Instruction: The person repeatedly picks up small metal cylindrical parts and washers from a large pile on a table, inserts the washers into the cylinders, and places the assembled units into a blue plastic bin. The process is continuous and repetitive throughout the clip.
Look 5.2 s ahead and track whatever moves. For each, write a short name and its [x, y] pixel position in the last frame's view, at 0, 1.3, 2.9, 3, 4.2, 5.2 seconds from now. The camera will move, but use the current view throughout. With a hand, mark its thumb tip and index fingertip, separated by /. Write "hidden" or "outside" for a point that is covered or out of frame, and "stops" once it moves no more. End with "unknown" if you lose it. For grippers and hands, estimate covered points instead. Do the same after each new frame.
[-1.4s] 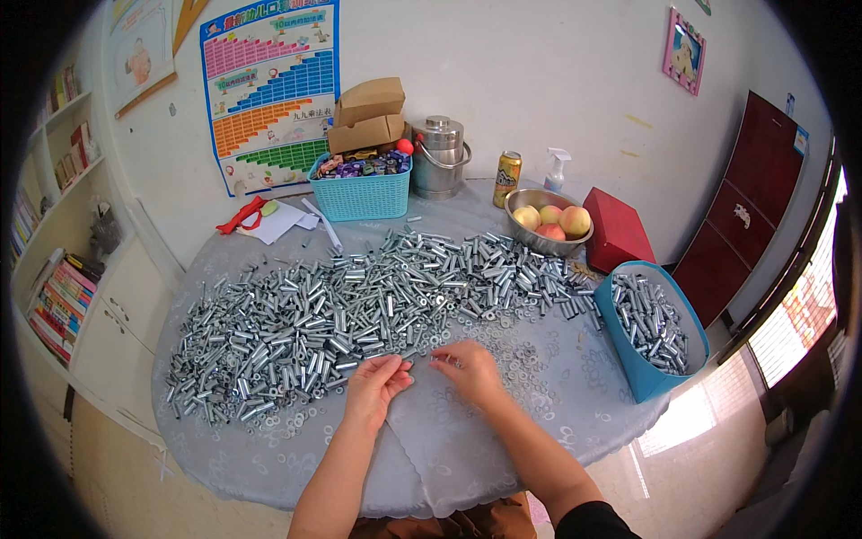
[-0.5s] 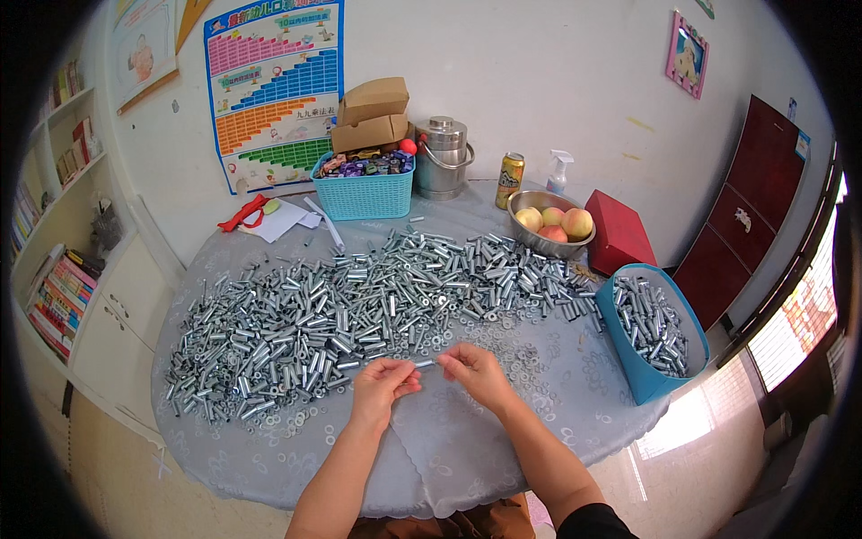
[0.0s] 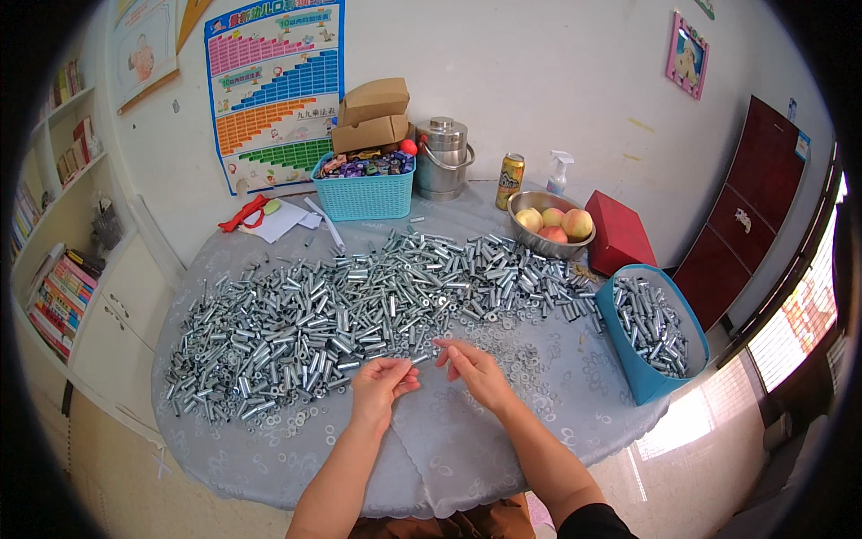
metal sleeve bolt: [420, 358] [630, 328] hidden hidden hidden hidden
metal sleeve bolt: hidden hidden [423, 363] [423, 364] [379, 349] [383, 351]
left hand: [404, 362]/[404, 363] [373, 350]/[379, 343] [414, 377]/[415, 362] [415, 377]/[417, 363] [383, 356]/[376, 333] [386, 357]/[378, 334]
right hand: [453, 348]/[438, 354] [631, 333]/[636, 326] [447, 348]/[449, 337] [447, 349]/[449, 338] [409, 383]/[403, 373] [419, 382]/[416, 376]

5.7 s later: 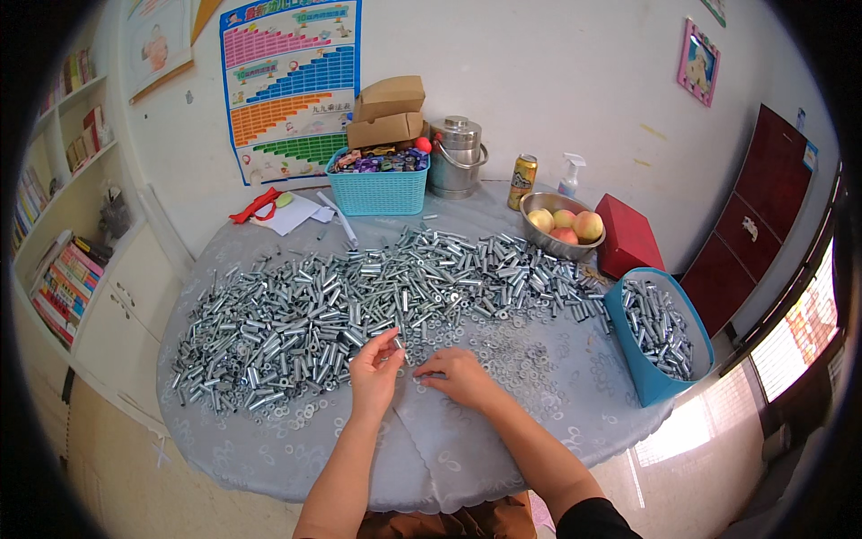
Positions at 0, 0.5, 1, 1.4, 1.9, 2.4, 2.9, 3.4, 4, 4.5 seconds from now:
metal sleeve bolt: [400, 349] [407, 354] [421, 356] [438, 360] [413, 347] [426, 353] [434, 356] [434, 357] [438, 359] [471, 341]
left hand: [403, 354]/[397, 331] [402, 352]/[399, 340] [408, 355]/[412, 354] [424, 363]/[428, 363] [403, 350]/[407, 348] [413, 356]/[418, 358] [419, 360]/[425, 364] [418, 358]/[424, 359] [421, 358]/[425, 357] [424, 361]/[426, 350]
right hand: [426, 383]/[422, 374] [431, 367]/[434, 362] [444, 356]/[442, 350] [449, 349]/[444, 342] [443, 363]/[439, 351] [456, 351]/[453, 339] [454, 357]/[451, 346] [463, 344]/[453, 359] [468, 341]/[454, 357] [482, 347]/[477, 336]

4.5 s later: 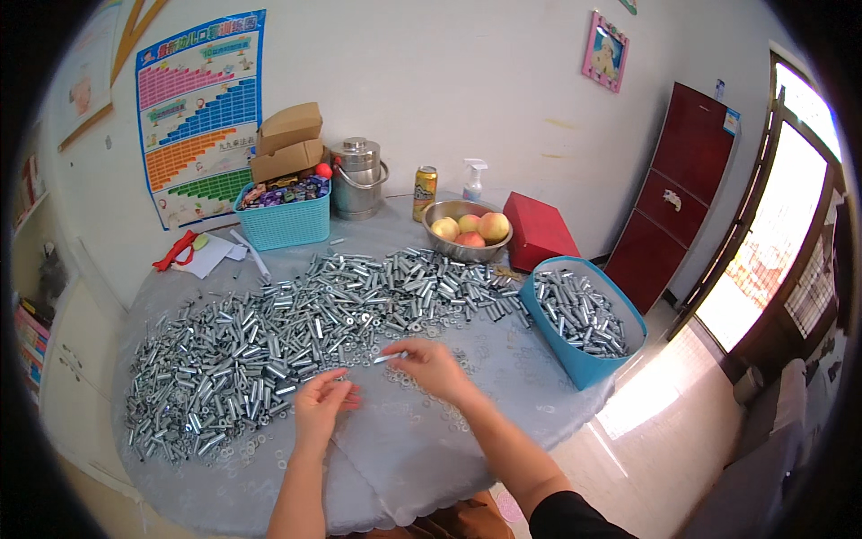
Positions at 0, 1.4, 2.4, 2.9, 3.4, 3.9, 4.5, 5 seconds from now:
metal sleeve bolt: hidden [306, 371] [327, 369] [353, 378] [315, 368] [310, 369] [322, 375] [336, 380]
left hand: [345, 383]/[346, 372] [300, 383]/[298, 376] [324, 379]/[318, 373] [351, 388]/[350, 378] [324, 377]/[313, 358] [316, 375]/[305, 360] [326, 378]/[315, 366] [333, 380]/[325, 374]
right hand: [399, 361]/[392, 351] [350, 349]/[342, 347] [376, 360]/[377, 346] [373, 364]/[371, 348] [359, 393]/[356, 387] [363, 401]/[363, 392] [391, 376]/[393, 368] [388, 377]/[389, 371]

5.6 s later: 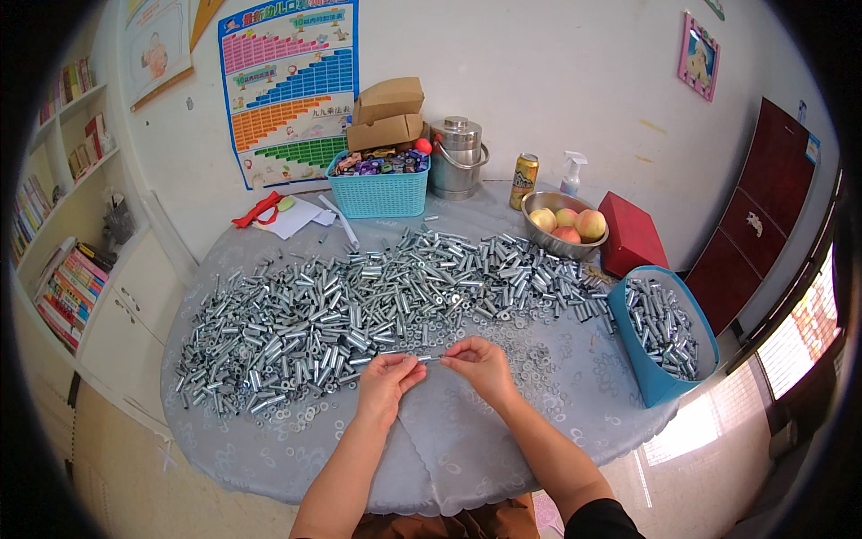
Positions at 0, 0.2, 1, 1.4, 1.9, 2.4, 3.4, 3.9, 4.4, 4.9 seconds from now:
metal sleeve bolt: [423, 358] [422, 358] [429, 360] [401, 350] [414, 351] [426, 353] [408, 346] [408, 346] [424, 357] [436, 362]
left hand: [410, 358]/[408, 357] [409, 358]/[409, 357] [414, 360]/[415, 360] [390, 348]/[390, 346] [402, 353]/[403, 353] [408, 357]/[409, 358] [396, 349]/[396, 352] [396, 349]/[395, 351] [410, 357]/[410, 360] [420, 362]/[421, 361]
right hand: [445, 360]/[449, 354] [443, 362]/[447, 354] [446, 358]/[444, 347] [431, 372]/[428, 358] [431, 377]/[431, 367] [445, 356]/[443, 344] [451, 352]/[446, 352] [423, 387]/[422, 374] [446, 358]/[443, 344] [455, 346]/[451, 366]

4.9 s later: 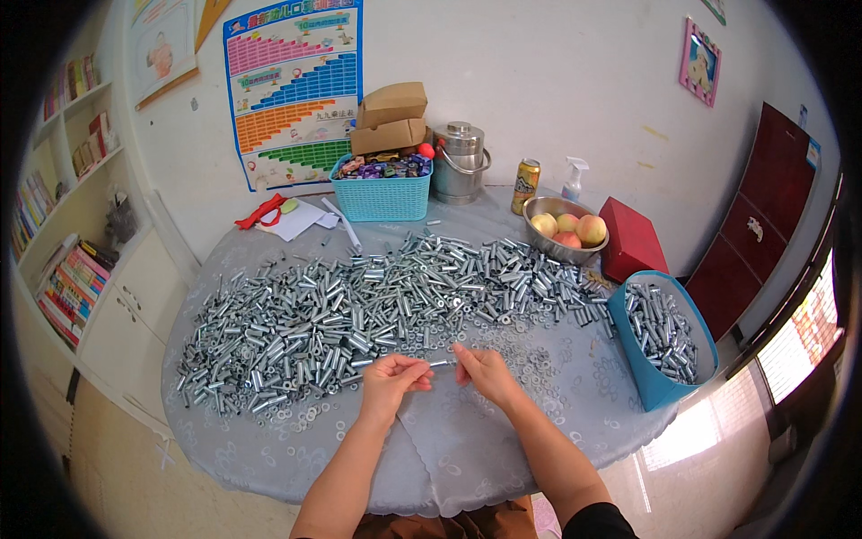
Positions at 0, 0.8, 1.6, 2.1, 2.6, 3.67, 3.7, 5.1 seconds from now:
metal sleeve bolt: [438, 364] [433, 357] [665, 346] hidden hidden hidden hidden hidden
left hand: [422, 364]/[423, 363] [418, 360]/[415, 359] [391, 348]/[395, 342] [379, 345]/[383, 339] [389, 348]/[394, 343] [418, 355]/[419, 348] stops
right hand: [457, 349]/[453, 368] [461, 345]/[448, 353] [669, 347]/[667, 343] [524, 328]/[519, 319] [491, 317]/[490, 304] [457, 363]/[459, 351] [455, 367]/[457, 356] [492, 355]/[492, 349]

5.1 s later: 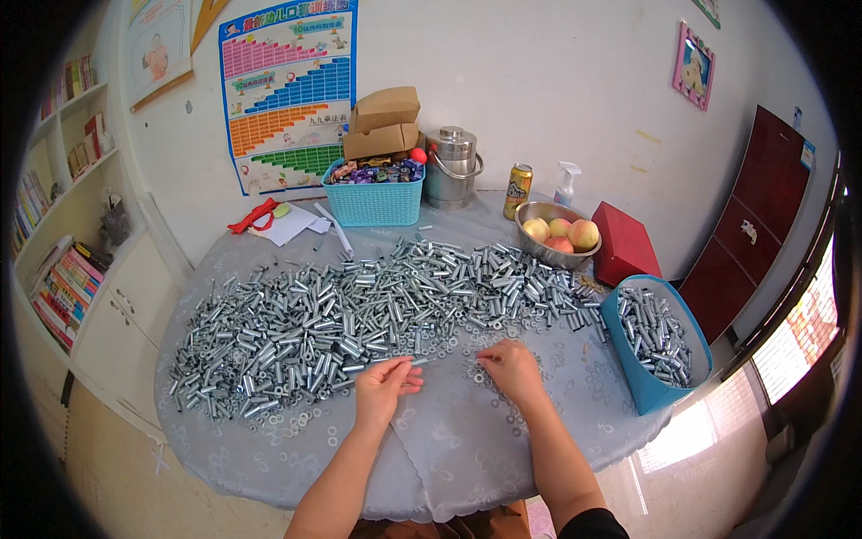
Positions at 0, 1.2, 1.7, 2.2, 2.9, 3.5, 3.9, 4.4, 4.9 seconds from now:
metal sleeve bolt: [418, 361] [424, 365] [432, 369] [432, 370] [426, 366] [436, 365] [423, 358] [425, 362] [441, 371]
left hand: [406, 364]/[412, 359] [411, 367]/[416, 362] [418, 370]/[423, 366] [418, 370]/[424, 366] [411, 368]/[420, 365] [420, 372]/[424, 364] [410, 366]/[414, 360] [412, 368]/[417, 365] [423, 375]/[428, 370]
right hand: [483, 361]/[483, 354] [470, 375]/[473, 369] [456, 365]/[454, 361] [451, 367]/[449, 361] [452, 365]/[448, 353] [457, 360]/[455, 354] [474, 353]/[475, 343] [462, 359]/[463, 348] [457, 362]/[456, 372]

